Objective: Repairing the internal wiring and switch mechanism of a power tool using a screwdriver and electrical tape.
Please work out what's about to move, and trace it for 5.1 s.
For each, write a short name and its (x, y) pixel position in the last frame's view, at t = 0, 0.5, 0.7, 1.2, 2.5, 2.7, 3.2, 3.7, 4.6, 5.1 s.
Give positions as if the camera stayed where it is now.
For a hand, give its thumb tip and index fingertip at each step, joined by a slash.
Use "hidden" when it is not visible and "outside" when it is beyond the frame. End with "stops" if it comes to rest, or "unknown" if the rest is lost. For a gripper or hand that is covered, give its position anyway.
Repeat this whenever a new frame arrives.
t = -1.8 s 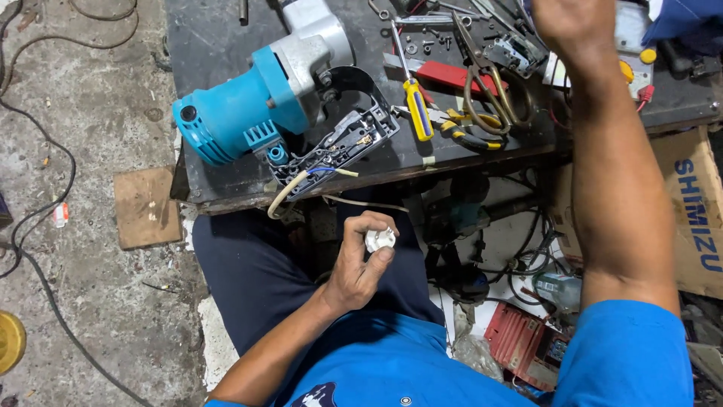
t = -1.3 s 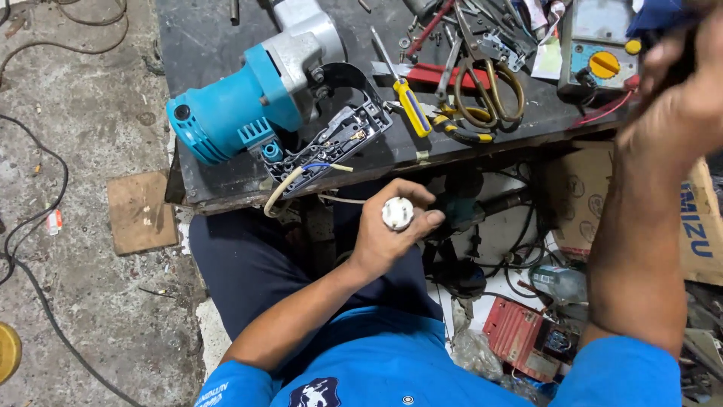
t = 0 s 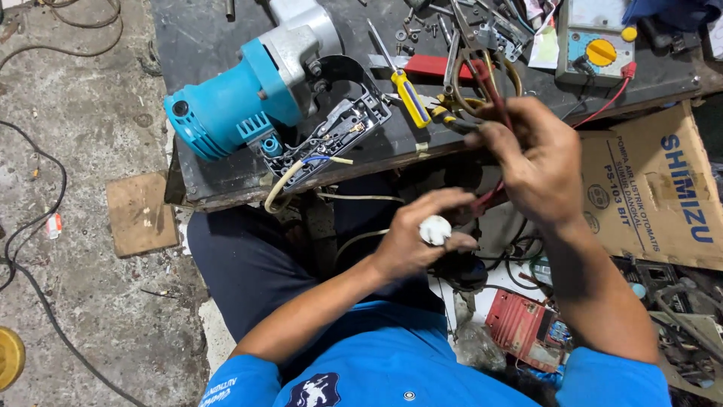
white electrical plug: (435, 230) (418, 178) (428, 184) (409, 204) (378, 209) (388, 207) (403, 209) (378, 198) (398, 204) (400, 209)
red multimeter probe: (488, 86) (436, 261) (435, 260) (545, 125) (500, 182) (471, 217) (451, 193) (468, 219) (430, 197) (420, 206)
black multimeter probe: hidden (464, 211) (470, 189) (510, 165) (458, 158) (424, 203) (411, 176) (421, 208) (424, 231) (420, 230)
left hand: (474, 244)/(471, 197) (462, 182)/(456, 157) (476, 198)/(470, 172) (466, 218)/(466, 192) (346, 200)/(383, 188) (356, 192)/(386, 187) (411, 214)/(410, 192) (398, 207)/(389, 189) (400, 214)/(407, 209) (405, 216)/(411, 214)
right hand: (482, 126)/(478, 108) (453, 261)/(456, 265) (454, 274)/(454, 270) (516, 145)/(505, 152) (477, 188)/(466, 187) (441, 223)/(445, 209) (420, 193)/(424, 186) (441, 216)/(440, 206) (440, 200)/(432, 211) (428, 207)/(424, 221)

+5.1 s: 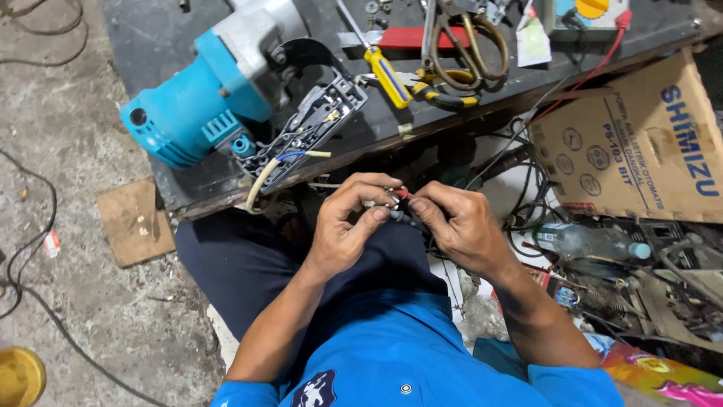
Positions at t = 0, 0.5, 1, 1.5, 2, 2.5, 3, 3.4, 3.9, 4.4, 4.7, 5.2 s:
white electrical plug: (382, 201) (375, 203) (365, 208) (334, 205) (322, 197) stops
red multimeter probe: (404, 194) (402, 196) (382, 201) (353, 201) (360, 193) stops
black multimeter probe: (407, 219) (405, 218) (389, 222) (361, 219) (366, 210) stops
left hand: (387, 209)/(394, 204) (386, 207)/(391, 204) (367, 213)/(372, 208) (326, 211)/(333, 206) (329, 200)/(332, 196) stops
right hand: (412, 195)/(410, 209) (409, 194)/(409, 209) (392, 199)/(388, 209) (313, 168)/(298, 100) (302, 105)/(299, 103) (290, 97)/(296, 99) (293, 104)/(292, 102) (289, 102)/(292, 101) (290, 103)/(292, 102) (291, 106)/(293, 104) (289, 103)/(295, 102) (303, 106)/(275, 97)

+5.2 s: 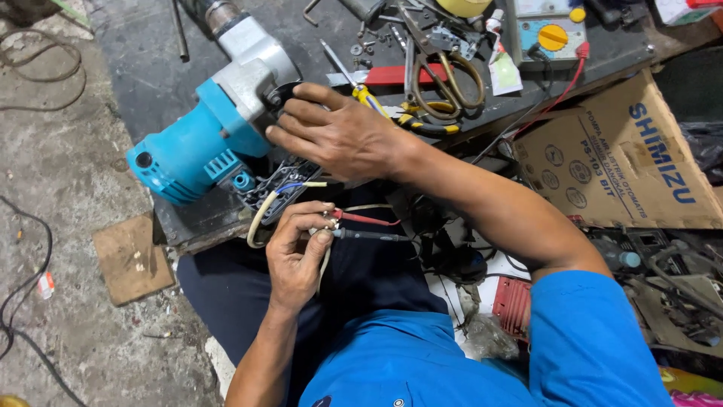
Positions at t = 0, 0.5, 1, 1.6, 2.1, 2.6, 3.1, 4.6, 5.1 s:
white electrical plug: (323, 223) (346, 229) hidden hidden (362, 250) stops
red multimeter probe: (359, 218) (342, 222) (386, 237) hidden hidden hidden hidden hidden hidden
black multimeter probe: (368, 235) (348, 241) (393, 250) hidden hidden hidden hidden hidden hidden
cream power cord with stripped wires: (263, 210) (263, 210) (263, 210) (263, 210) (263, 210) (268, 210) (279, 209) (286, 201) (287, 201)
left hand: (327, 228)/(330, 224) (334, 239)/(335, 230) (339, 263)/(338, 260) (351, 287)/(357, 280) (267, 280)/(262, 277) (211, 223)/(203, 207) (226, 211)/(225, 196) (244, 207)/(240, 188) (241, 207)/(237, 190)
right hand: (300, 140)/(274, 133) (354, 248)/(335, 199) (384, 245)/(377, 237) (404, 248)/(408, 243) (407, 251)/(407, 240) (339, 216)/(340, 205) (279, 201)/(272, 182) (253, 180)/(239, 173) (256, 185)/(250, 179)

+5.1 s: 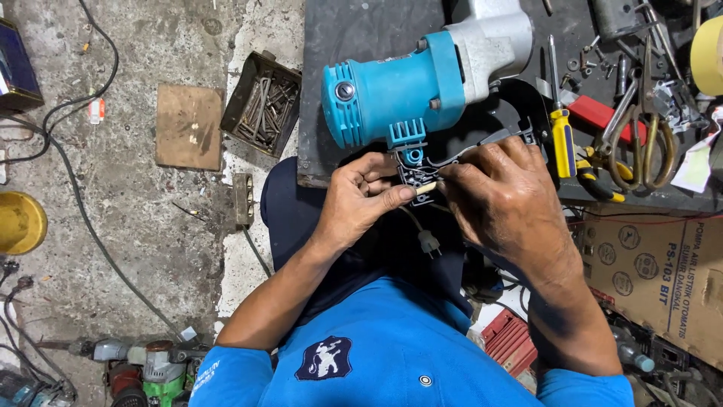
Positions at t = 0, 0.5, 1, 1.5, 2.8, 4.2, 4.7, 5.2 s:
cream power cord with stripped wires: (425, 189) (423, 190) (417, 192) (417, 192) (412, 189) stops
right hand: (446, 182)/(446, 175) (444, 184)/(445, 165) (425, 174)/(435, 177) (422, 168)/(432, 174) (417, 177)/(426, 169) (414, 178)/(422, 171) (415, 187)/(429, 176) (415, 183)/(422, 167)

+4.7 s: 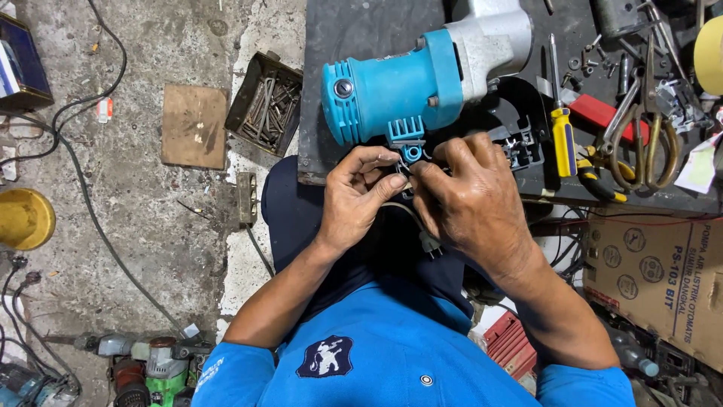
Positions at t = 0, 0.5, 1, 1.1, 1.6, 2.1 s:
right hand: (413, 183)/(427, 173) (412, 179)/(420, 163) (412, 176)/(415, 165) (413, 176)/(415, 164) (416, 182)/(410, 167) (404, 186)/(416, 165)

